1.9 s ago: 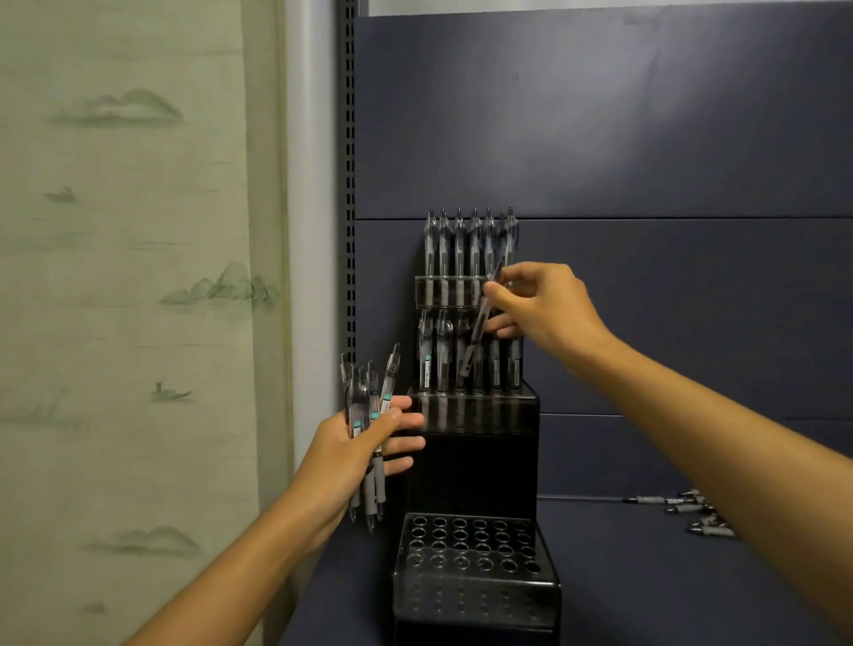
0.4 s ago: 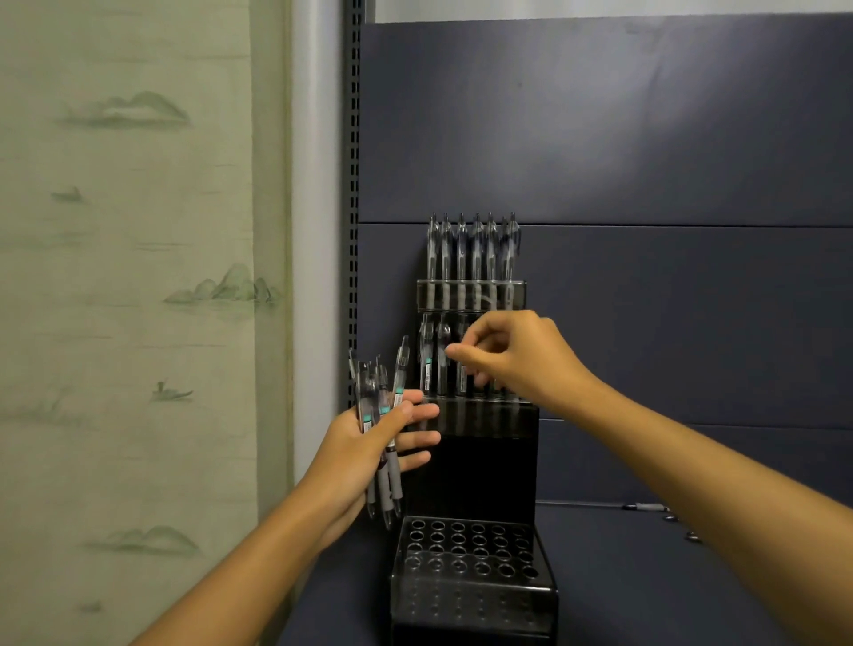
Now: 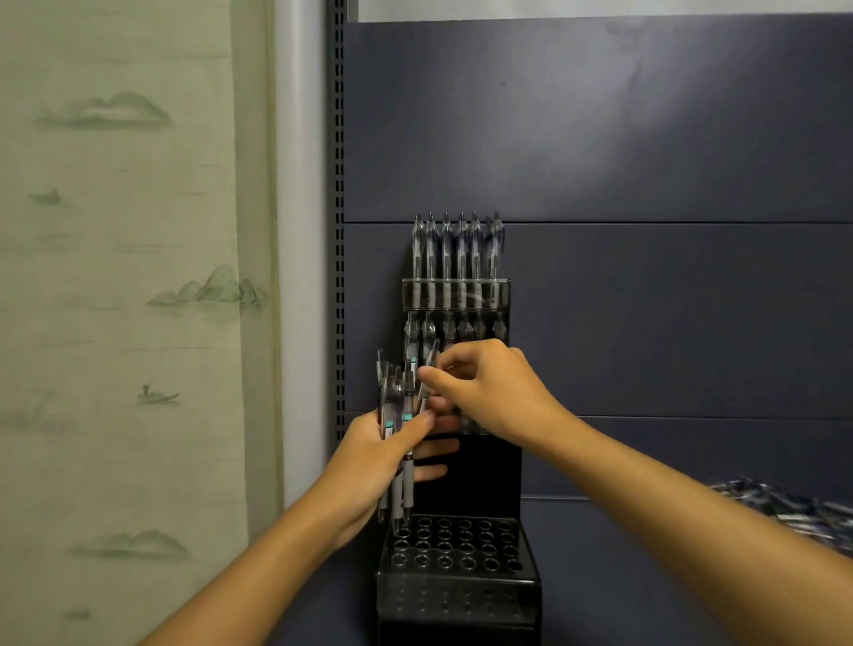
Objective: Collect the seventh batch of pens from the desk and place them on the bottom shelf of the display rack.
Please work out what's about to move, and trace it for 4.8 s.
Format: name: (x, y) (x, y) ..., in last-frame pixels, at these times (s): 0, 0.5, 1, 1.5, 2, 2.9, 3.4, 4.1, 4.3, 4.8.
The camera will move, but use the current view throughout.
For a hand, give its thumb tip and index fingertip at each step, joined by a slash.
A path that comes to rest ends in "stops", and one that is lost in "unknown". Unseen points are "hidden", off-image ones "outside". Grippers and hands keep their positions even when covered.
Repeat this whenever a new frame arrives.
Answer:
first bunch of grey pens: (396, 440) (378, 443) (376, 442) (374, 445) (390, 443) (392, 439) (387, 445) (399, 438) (400, 439) (409, 442)
clear grey gel pen: (421, 393) (476, 327) (476, 342) (466, 359) stops
clear grey gel pen: hidden hidden hidden hidden (405, 437) (499, 331) (498, 330) (482, 358) stops
left hand: (428, 411)/(444, 398) (412, 415)/(425, 401) (410, 416)/(422, 399) (409, 419)/(422, 409) (427, 414)/(441, 409) (423, 408)/(442, 403) (418, 415)/(437, 411) (430, 414)/(446, 406) (432, 414)/(448, 408) (445, 412)/(468, 405)
right hand: (418, 364)/(428, 386) (473, 286)/(475, 295) (476, 304)/(476, 306) (459, 343)/(471, 356) (400, 401)/(406, 402) (511, 299)/(509, 295) (502, 297)/(499, 293) (471, 342)/(489, 356) (471, 344)/(492, 354) (440, 352)/(444, 369)

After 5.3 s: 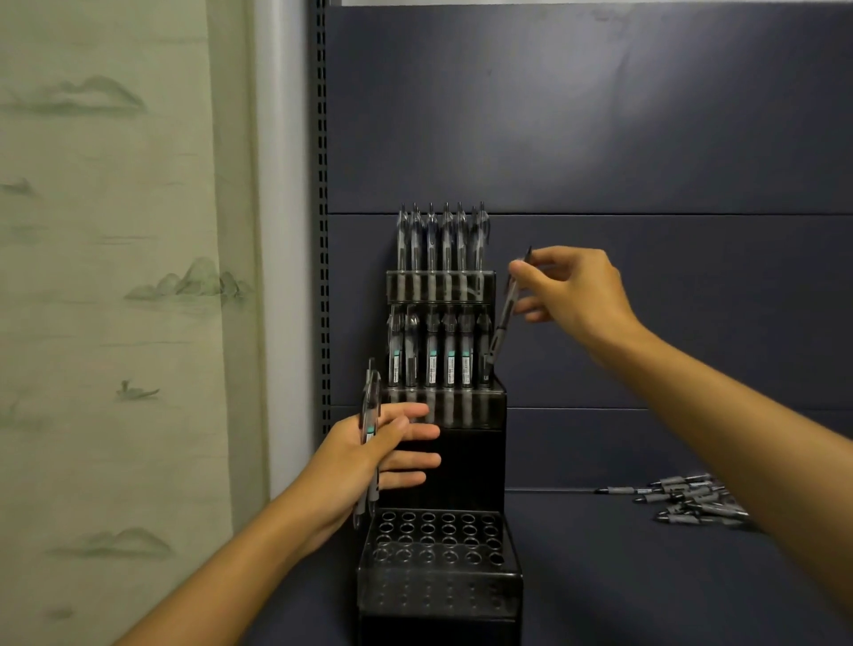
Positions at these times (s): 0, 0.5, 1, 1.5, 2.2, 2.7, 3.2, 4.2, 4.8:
clear grey gel pen: (508, 309) (488, 335) (487, 352) stops
clear grey gel pen: hidden hidden hidden (395, 428) (408, 372) (395, 452) (385, 484) stops
clear grey gel pen: hidden hidden hidden hidden (292, 463) (286, 481) (285, 486) (422, 420) (402, 481)
left hand: (405, 417)/(427, 407) (404, 420)/(425, 411) (409, 419)/(430, 415) (427, 421)/(453, 415) (330, 441)/(355, 437) (325, 461)/(349, 453) (324, 464)/(348, 455) (333, 484)/(349, 473) (324, 528)/(343, 514)
right hand: (514, 261)/(512, 262) (483, 287)/(485, 285) (470, 333)/(490, 343) (398, 394)/(389, 373) (415, 333)/(420, 320) (393, 416)/(401, 397) (379, 469)/(399, 464) (422, 381)/(425, 380) (382, 474)/(410, 465)

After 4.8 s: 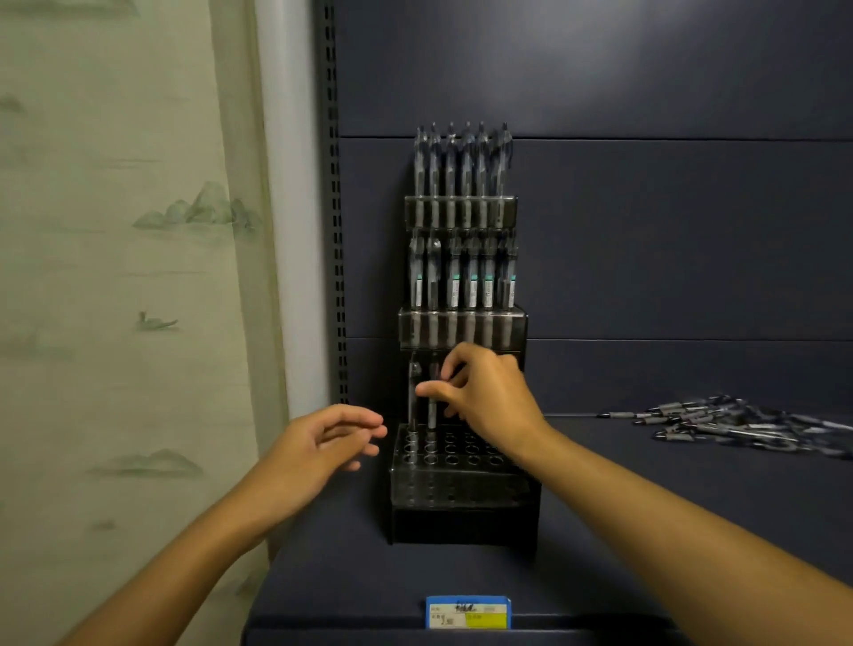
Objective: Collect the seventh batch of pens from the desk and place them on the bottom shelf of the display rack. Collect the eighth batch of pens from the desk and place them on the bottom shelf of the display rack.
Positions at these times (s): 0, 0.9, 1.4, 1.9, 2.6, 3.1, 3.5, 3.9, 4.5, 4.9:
second bunch of grey pens: hidden (689, 437) (689, 437) (701, 447) (710, 456) (716, 461) (714, 457) (704, 454) (696, 452) (678, 382)
left hand: (363, 434)/(380, 422) (780, 459)/(769, 430) (753, 444)/(736, 416) (766, 448)/(735, 419) (797, 463)/(752, 429) (817, 471)/(763, 427) (821, 471)/(761, 431) (823, 468)/(792, 446) (791, 470)/(766, 449) (785, 384)/(787, 382)
right hand: (414, 387)/(441, 381) (805, 462)/(778, 422) (811, 457)/(783, 432) (820, 459)/(785, 415) (846, 466)/(802, 413) (827, 475)/(786, 411) (826, 469)/(790, 410) (834, 421)/(812, 411) (844, 410)/(829, 411) outside/(829, 373)

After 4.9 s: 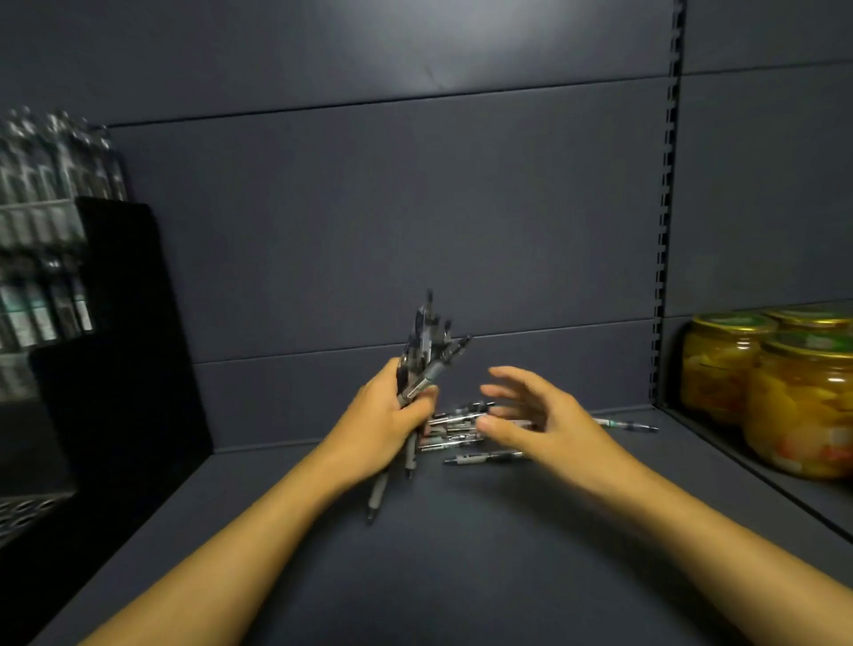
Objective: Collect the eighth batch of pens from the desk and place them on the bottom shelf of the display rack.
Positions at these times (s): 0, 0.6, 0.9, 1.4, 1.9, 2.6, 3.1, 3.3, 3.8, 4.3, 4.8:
second bunch of grey pens: (417, 386) (435, 378) (430, 399) (443, 412) (448, 405) (262, 376) (7, 406) outside outside outside outside
clear grey gel pen: hidden hidden hidden hidden hidden (213, 360) outside outside outside outside outside
left hand: (436, 392)/(431, 390) (430, 370)/(455, 374) (446, 389)/(454, 399) (443, 426)/(459, 419) (442, 426)/(464, 401) (217, 360)/(243, 346) outside outside outside outside outside
right hand: (477, 428)/(484, 372) (372, 371)/(406, 358) (368, 404)/(403, 365) (384, 418)/(412, 387) (392, 404)/(415, 389) (216, 338)/(201, 354) outside outside outside outside outside

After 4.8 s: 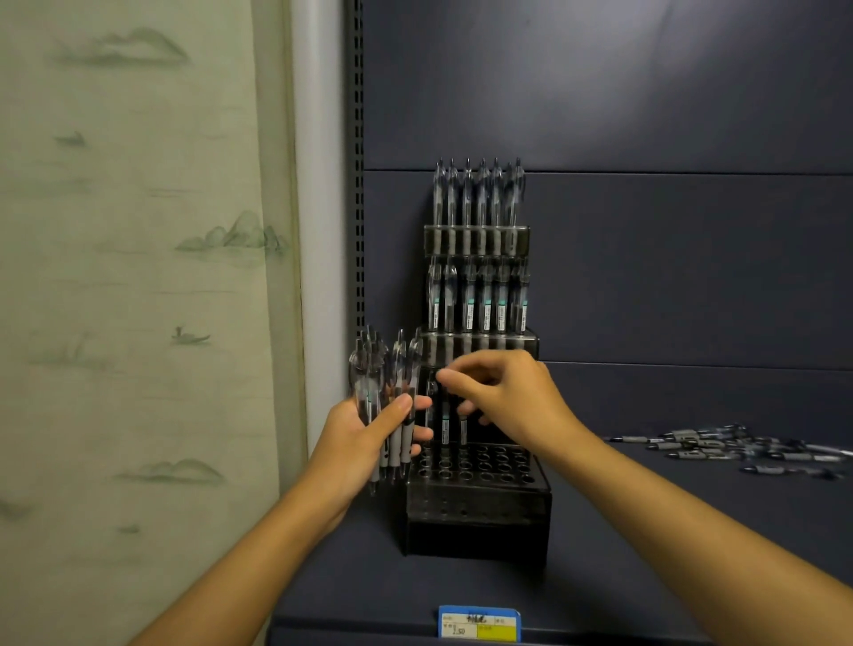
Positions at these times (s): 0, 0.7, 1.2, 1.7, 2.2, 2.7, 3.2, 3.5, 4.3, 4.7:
second bunch of grey pens: (385, 404) (359, 398) (369, 401) (378, 403) (412, 396) (385, 398) (388, 398) (390, 399) (419, 387) (405, 394)
clear grey gel pen: hidden (476, 366) (491, 391) (486, 413) (496, 420) stops
clear grey gel pen: hidden hidden hidden hidden (441, 396) (509, 365) (511, 393) (503, 413) stops
clear grey gel pen: hidden hidden hidden hidden hidden hidden hidden hidden (446, 375) (479, 356)
left hand: (406, 394)/(419, 390) (388, 386)/(396, 377) (397, 390)/(404, 378) (406, 393)/(414, 378) (445, 391)/(457, 381) (417, 383)/(416, 364) (419, 390)/(427, 375) (419, 392)/(428, 377) (454, 380)/(465, 359) (439, 387)/(450, 363)
right hand: (440, 372)/(442, 375) (479, 333)/(486, 333) (487, 366)/(496, 368) (473, 412)/(491, 415) (440, 360)/(439, 366) (508, 323)/(512, 316) (507, 366)/(510, 359) (491, 400)/(502, 394) (447, 334)/(440, 324) (485, 308)/(481, 294)

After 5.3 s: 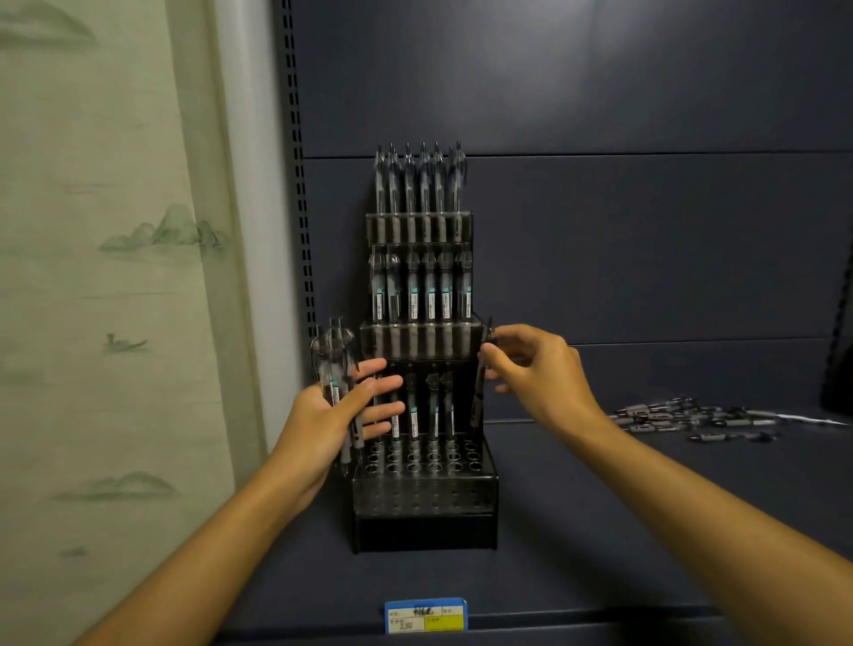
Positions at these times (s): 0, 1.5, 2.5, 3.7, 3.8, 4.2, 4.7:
second bunch of grey pens: (339, 393) (350, 405) (254, 431) (319, 433) (324, 433) (339, 425) (263, 427)
clear grey gel pen: (482, 376) hidden hidden hidden hidden hidden (464, 413)
clear grey gel pen: hidden (373, 390) (377, 390) hidden hidden hidden (376, 411)
clear grey gel pen: hidden hidden hidden (334, 413) (340, 413) (371, 386) (410, 360)
left hand: (371, 377)/(382, 358) (392, 393)/(406, 379) (297, 413)/(315, 402) (370, 411)/(393, 394) (377, 410)/(395, 395) (376, 400)/(401, 396) (296, 404)/(319, 399)
right hand: (486, 344)/(485, 333) (374, 359)/(368, 360) (380, 365)/(382, 355) (329, 388)/(328, 357) (334, 388)/(335, 362) (364, 364)/(363, 363) (400, 325)/(406, 304)

